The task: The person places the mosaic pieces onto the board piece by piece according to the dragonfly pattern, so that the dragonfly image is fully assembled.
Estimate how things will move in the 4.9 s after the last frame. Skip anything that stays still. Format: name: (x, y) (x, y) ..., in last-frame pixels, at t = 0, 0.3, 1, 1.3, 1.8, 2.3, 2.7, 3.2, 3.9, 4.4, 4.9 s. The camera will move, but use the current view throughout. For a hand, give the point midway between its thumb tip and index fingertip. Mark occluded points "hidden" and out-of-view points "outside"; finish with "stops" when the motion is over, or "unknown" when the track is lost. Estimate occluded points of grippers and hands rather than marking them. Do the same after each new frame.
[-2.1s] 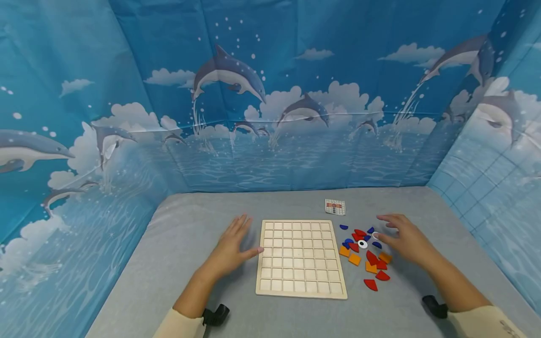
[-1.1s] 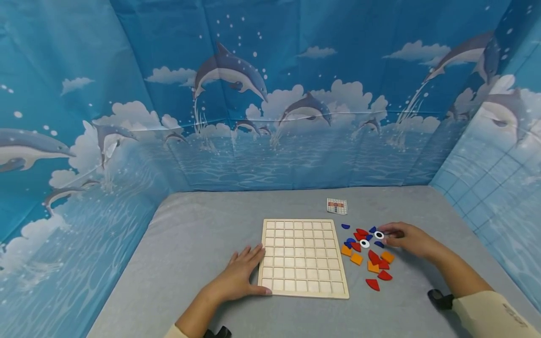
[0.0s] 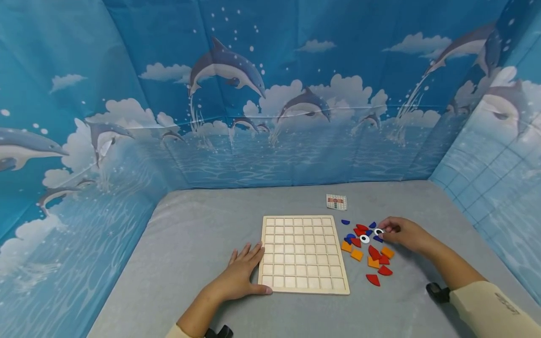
white eye tile with black pupil: (379, 232) (379, 232) (374, 227) (360, 225) (333, 223) (308, 224) (295, 224) (290, 227) (289, 230) stops
right hand: (387, 233) (388, 233) (381, 226) (367, 221) (341, 219) (317, 222) (305, 222) (299, 225) (297, 228) (298, 225) (307, 213)

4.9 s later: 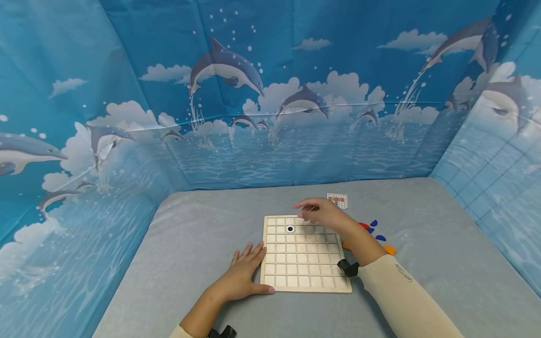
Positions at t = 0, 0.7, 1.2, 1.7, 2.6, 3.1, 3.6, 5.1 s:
white eye tile with black pupil: (365, 237) (365, 237) (365, 237) (365, 237) (366, 237) (366, 238) (366, 238) (314, 224)
right hand: (306, 210) (340, 203) (365, 210) (374, 227) (375, 237) (375, 239) (374, 240) (322, 226)

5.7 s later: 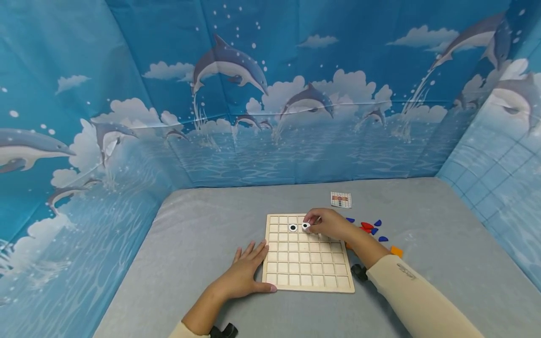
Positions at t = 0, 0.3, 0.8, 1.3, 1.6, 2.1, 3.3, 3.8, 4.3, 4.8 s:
red quarter-circle tile: (367, 225) (367, 225) (367, 225) (367, 225) (367, 225) (367, 225) (367, 225) (366, 218) (365, 218) (357, 214)
right hand: (313, 227) (311, 228) (310, 227) (313, 220) (321, 210) (345, 208) (372, 220) (372, 220) (372, 221) (363, 216)

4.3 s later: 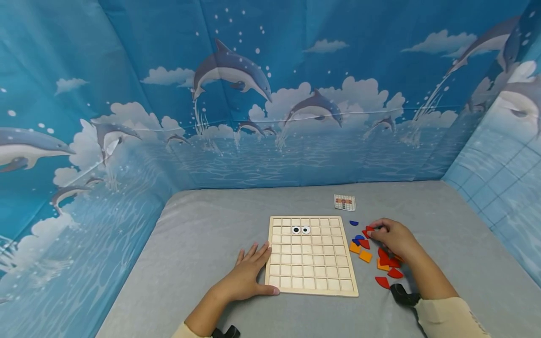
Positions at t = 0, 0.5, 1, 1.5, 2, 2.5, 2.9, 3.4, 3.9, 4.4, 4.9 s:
red quarter-circle tile: (370, 228) (362, 224) (344, 229) (324, 234) (305, 235) (299, 238) stops
right hand: (377, 231) (368, 226) (350, 229) (331, 234) (315, 235) (307, 238) (305, 241) (305, 243) (305, 242) (305, 243) (309, 234)

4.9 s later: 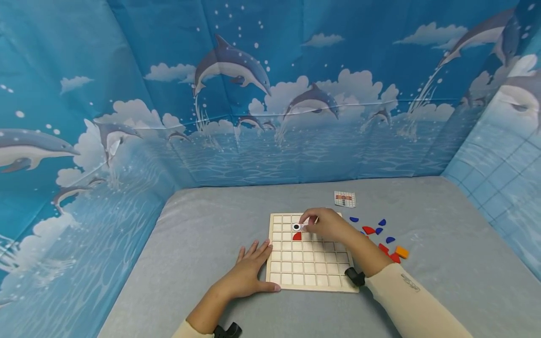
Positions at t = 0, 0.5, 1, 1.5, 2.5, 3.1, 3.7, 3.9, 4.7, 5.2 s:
red quarter-circle tile: (369, 230) (369, 230) (369, 230) (369, 230) (367, 225) (366, 215) (348, 211) (341, 213) (317, 223) (310, 232)
right hand: (310, 226) (330, 217) (360, 217) (374, 224) (376, 227) (372, 218) (354, 210) (346, 215) (324, 222) (319, 230)

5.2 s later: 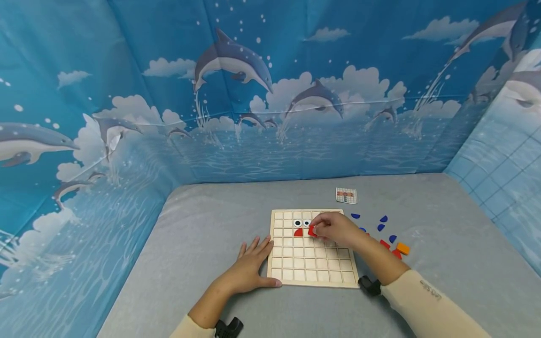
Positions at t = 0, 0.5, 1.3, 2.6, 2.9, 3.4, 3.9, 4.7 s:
right hand: (321, 229) (318, 232) (316, 234) (343, 216) (356, 219) (370, 229) (374, 235) (374, 241)

